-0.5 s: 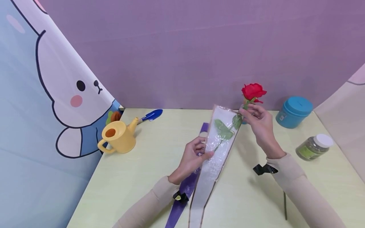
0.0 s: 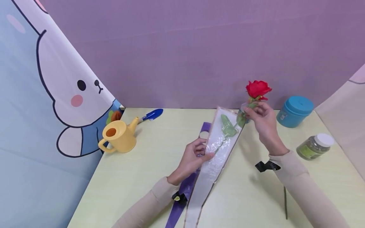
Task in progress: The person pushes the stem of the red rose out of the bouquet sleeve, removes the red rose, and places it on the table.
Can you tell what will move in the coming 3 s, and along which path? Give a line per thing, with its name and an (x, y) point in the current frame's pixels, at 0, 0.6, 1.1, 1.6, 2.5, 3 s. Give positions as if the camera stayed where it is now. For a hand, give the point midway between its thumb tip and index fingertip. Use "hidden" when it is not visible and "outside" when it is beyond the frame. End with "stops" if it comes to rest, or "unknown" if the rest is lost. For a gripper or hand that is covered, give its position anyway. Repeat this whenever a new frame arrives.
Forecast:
large red rose with leaves: (245, 112) (283, 91) (309, 92) (265, 136) (246, 153) (244, 154)
white gold-edged bouquet sleeve: (214, 160) (202, 156) (179, 154) (165, 157) stops
left hand: (212, 150) (200, 148) (178, 142) (165, 141) stops
right hand: (247, 105) (285, 81) (309, 84) (265, 128) (243, 144) (243, 143)

